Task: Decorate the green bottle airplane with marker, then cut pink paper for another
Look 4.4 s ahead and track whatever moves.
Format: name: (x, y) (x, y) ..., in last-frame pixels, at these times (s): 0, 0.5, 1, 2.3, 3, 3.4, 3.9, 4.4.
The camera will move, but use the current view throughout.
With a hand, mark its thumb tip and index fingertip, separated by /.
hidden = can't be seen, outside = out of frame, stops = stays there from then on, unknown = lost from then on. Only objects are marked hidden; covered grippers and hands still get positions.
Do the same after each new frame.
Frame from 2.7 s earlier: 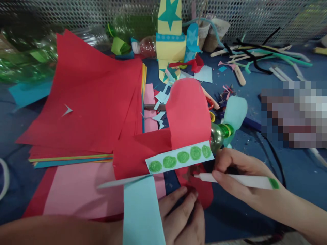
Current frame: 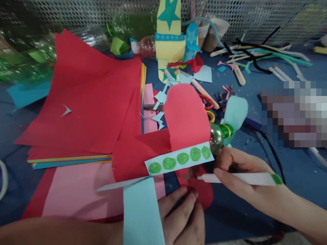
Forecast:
right hand: (213, 166)/(226, 177) (213, 167)/(226, 177) (212, 166)/(225, 177) (215, 165)/(229, 177) (216, 163)/(231, 176) (216, 163)/(232, 176) (217, 162)/(232, 175) (218, 161)/(235, 176)

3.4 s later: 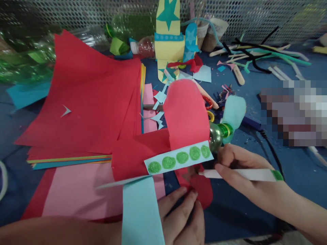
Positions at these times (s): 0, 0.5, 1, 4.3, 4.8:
white marker with green end: (241, 174) (241, 175) (242, 173) (236, 183) (236, 183)
right hand: (216, 163)/(232, 175) (217, 161)/(232, 174) (217, 161)/(234, 176) (209, 175)/(225, 185) (209, 174)/(224, 184)

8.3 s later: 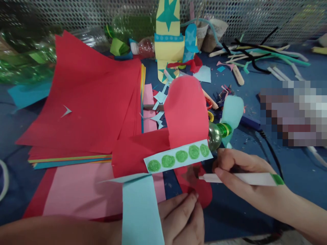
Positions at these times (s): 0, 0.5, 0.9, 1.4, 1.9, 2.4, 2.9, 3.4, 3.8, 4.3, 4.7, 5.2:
white marker with green end: (242, 178) (252, 170) (264, 163) (244, 167) (223, 134) (221, 146) (214, 149) stops
green bottle airplane with red paper wings: (171, 151) (172, 150) (170, 146) (166, 138) (157, 112) (163, 121) stops
left hand: (195, 229)/(200, 213) (193, 221)/(200, 213) unknown
right hand: (217, 164)/(232, 179) (225, 156)/(240, 173) (242, 145)/(237, 164) (236, 145)/(214, 153) (218, 114)/(197, 128) (197, 139)/(209, 148) (193, 142)/(205, 151) (192, 143)/(206, 152) (193, 144)/(207, 152) stops

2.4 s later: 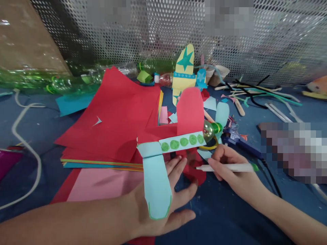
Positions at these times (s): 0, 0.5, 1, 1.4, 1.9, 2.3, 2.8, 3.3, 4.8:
left hand: (193, 213)/(196, 185) (194, 214)/(194, 182) (195, 213)/(194, 182) (195, 213)/(194, 181) (196, 212)/(195, 181) (195, 212)/(194, 182) (194, 211)/(195, 181) (195, 211)/(194, 181) (191, 209)/(198, 178)
right hand: (207, 158)/(217, 168) (203, 161)/(213, 170) (202, 162)/(214, 171) (203, 162)/(215, 172) (204, 162)/(216, 172) (205, 162)/(215, 171) (204, 161)/(215, 172) (204, 160)/(214, 170) (209, 153)/(220, 162)

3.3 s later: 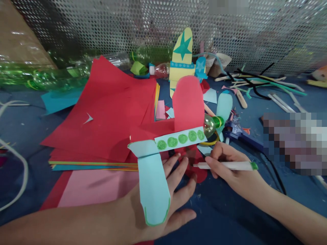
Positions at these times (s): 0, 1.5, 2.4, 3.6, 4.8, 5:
white marker with green end: (226, 165) (232, 158) (233, 158) (231, 159) (230, 161) (229, 162)
left hand: (195, 211)/(194, 179) (192, 208)/(199, 175) (193, 209)/(196, 175) (190, 208)/(195, 175) stops
right hand: (204, 157)/(215, 167) (210, 150)/(221, 158) (211, 150)/(222, 160) (210, 152)/(220, 161) (209, 153)/(219, 162) (208, 154)/(219, 162)

